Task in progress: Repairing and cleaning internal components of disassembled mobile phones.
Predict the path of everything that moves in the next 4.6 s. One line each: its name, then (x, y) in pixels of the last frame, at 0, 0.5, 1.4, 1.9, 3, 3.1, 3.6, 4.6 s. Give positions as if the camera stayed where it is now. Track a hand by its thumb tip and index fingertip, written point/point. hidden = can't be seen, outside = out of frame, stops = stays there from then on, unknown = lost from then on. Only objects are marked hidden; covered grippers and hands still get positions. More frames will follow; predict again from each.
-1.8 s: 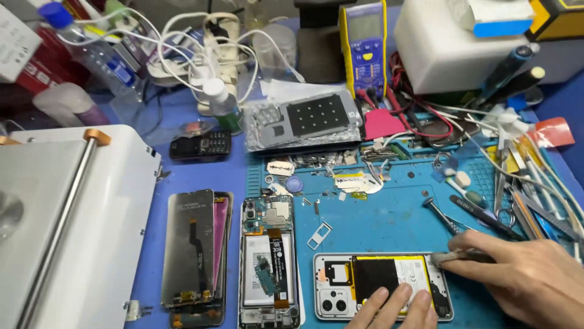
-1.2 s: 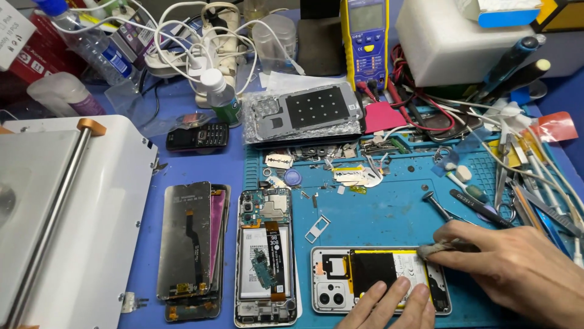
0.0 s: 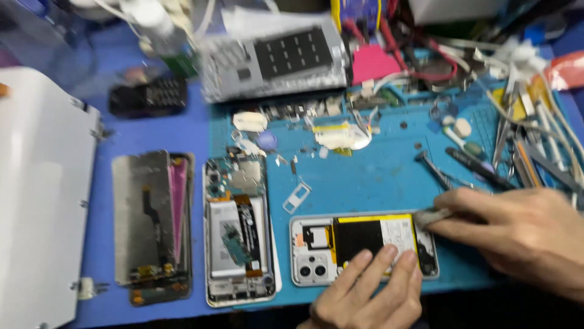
grey cleaning cloth: (436, 217) (426, 225) (450, 227) (446, 225) (433, 223) (450, 227) (443, 226) (444, 224)
right hand: (469, 239)/(428, 225) (460, 236)/(420, 230) (475, 237)/(435, 236) (465, 240)/(435, 235) (466, 237)/(424, 232) (471, 237)/(432, 234) (456, 237)/(430, 233) (466, 235)/(433, 235)

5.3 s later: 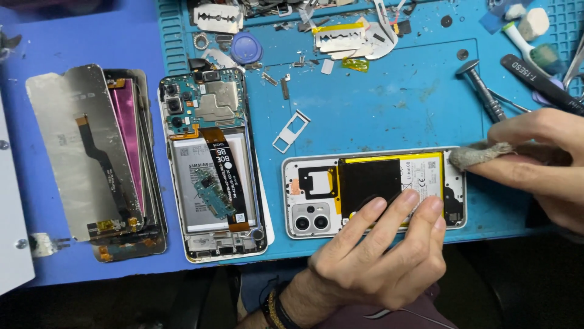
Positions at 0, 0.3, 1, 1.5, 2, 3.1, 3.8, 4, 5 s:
grey cleaning cloth: (481, 154) (471, 151) (473, 152) (468, 146) (453, 144) (408, 151) (402, 155) (397, 154) (380, 155)
left hand: (432, 215)/(431, 223) (430, 214)/(429, 222) (431, 216)/(430, 223) (431, 215)/(426, 226) (432, 218)/(426, 226) (430, 219)/(426, 225) (428, 224)/(424, 231) (428, 229)/(425, 231) (426, 229)/(421, 233)
right hand: (498, 167)/(461, 166) (509, 168)/(458, 166) (498, 169)/(456, 164) (499, 167)/(450, 159) (500, 161)/(442, 157) (453, 168)/(406, 160) (426, 180)/(382, 164) (424, 184)/(374, 159) (406, 171)/(362, 158)

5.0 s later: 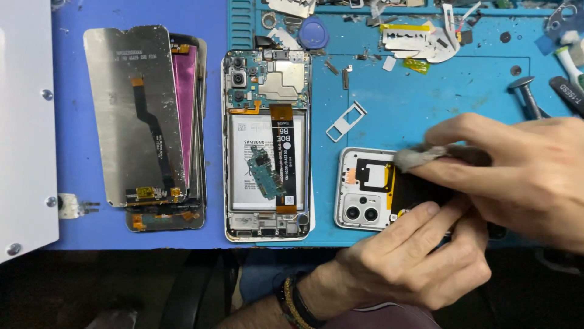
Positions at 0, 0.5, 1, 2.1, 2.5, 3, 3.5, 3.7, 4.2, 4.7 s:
grey cleaning cloth: (425, 156) (422, 154) (409, 146) (375, 144) (390, 148) (397, 147) (401, 151) (401, 146) (407, 145) (406, 144)
left hand: (476, 229)/(471, 232) (474, 227)/(472, 230) (474, 231)/(472, 233) (465, 227)/(464, 230) (465, 224)/(462, 237) (465, 225)/(459, 238) (466, 228)/(479, 221) (468, 232)/(472, 229) (465, 228)/(461, 237) (468, 234)/(468, 236)
right hand: (449, 174)/(408, 157) (454, 176)/(408, 158) (453, 168)/(401, 161) (414, 160)/(369, 151) (419, 166)/(376, 154) (421, 161)/(381, 154) (422, 183)/(380, 150) (424, 174)/(377, 145) (426, 154)/(381, 149) (429, 169)/(386, 154)

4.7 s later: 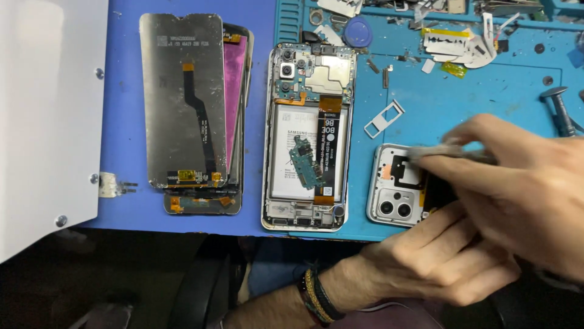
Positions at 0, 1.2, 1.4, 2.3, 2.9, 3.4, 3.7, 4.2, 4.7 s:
white smartphone with back cover removed: (443, 194) (443, 200) (442, 198) (492, 187) (508, 216) (523, 265) (511, 267) stops
grey cleaning cloth: (439, 152) (397, 165) (421, 150) outside outside outside outside (569, 208) (528, 175)
left hand: (502, 240)/(501, 243) (501, 235)/(501, 242) (505, 239)/(499, 249) outside (573, 246)/outside (556, 313)/outside (542, 300)/(565, 291) (542, 299)/(564, 287) (538, 304)/(559, 290)
right hand: (460, 177)/(418, 159) (427, 177)/(390, 169) (452, 161)/(416, 142) (576, 187)/outside outside outside (573, 212)/(575, 197) (540, 202)/(552, 204) (544, 181)/(537, 176)

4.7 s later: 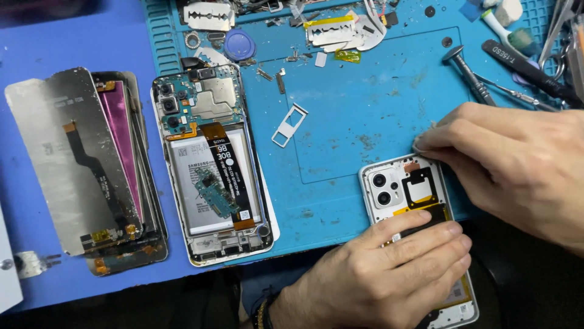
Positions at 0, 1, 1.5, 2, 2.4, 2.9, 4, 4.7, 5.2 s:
white smartphone with back cover removed: (418, 244) (415, 241) (413, 246) (413, 248) (415, 244) (409, 244) (406, 253) (387, 259) (386, 258)
grey cleaning cloth: (424, 146) (461, 164) (426, 146) (422, 147) (425, 146) (499, 112) (423, 154) (403, 165) (419, 166)
left hand: (448, 275)/(464, 257) (442, 269)/(457, 252) (442, 274)/(455, 257) (444, 279)/(456, 255) (442, 274)/(458, 255) (439, 271)/(452, 255) (434, 287)/(448, 274) (393, 285)/(406, 268) (390, 283)/(405, 267)
right hand: (440, 149)/(430, 146) (442, 159)/(452, 162) (434, 155)/(436, 155) (436, 150)/(438, 154) (436, 154)/(439, 157) (490, 125)/(476, 118) (440, 158)/(431, 152) (424, 162)/(416, 159) (424, 170)/(421, 167)

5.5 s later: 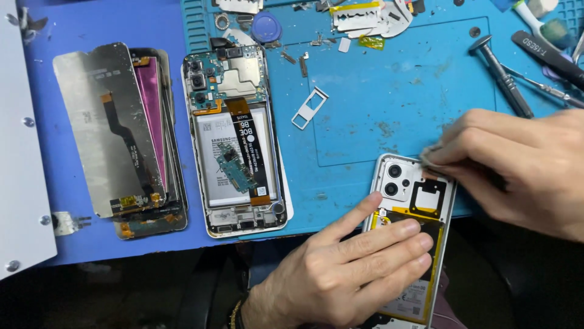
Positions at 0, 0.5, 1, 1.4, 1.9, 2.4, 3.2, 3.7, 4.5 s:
white smartphone with back cover removed: (403, 245) (404, 244) (400, 243) (399, 246) (397, 215) (393, 197) (404, 214) (401, 257) (400, 248)
grey cleaning cloth: (433, 155) (430, 160) (419, 159) (392, 147) (415, 148) (423, 160) (428, 152) (426, 155) (410, 153)
left hand: (406, 273)/(421, 259) (407, 271)/(421, 259) (404, 270)/(419, 258) (402, 274)/(418, 259) (389, 244)/(406, 233) (369, 230)/(374, 196) (392, 255)/(416, 243) (406, 283)/(422, 269) (405, 277)/(420, 263)
right hand: (446, 166)/(440, 161) (440, 162)/(436, 161) (425, 159)/(423, 157) (416, 157)/(416, 152) (420, 159)/(420, 152) (421, 166)/(426, 163) (431, 162)/(440, 159) (426, 164)/(424, 157) (412, 163)/(410, 156)

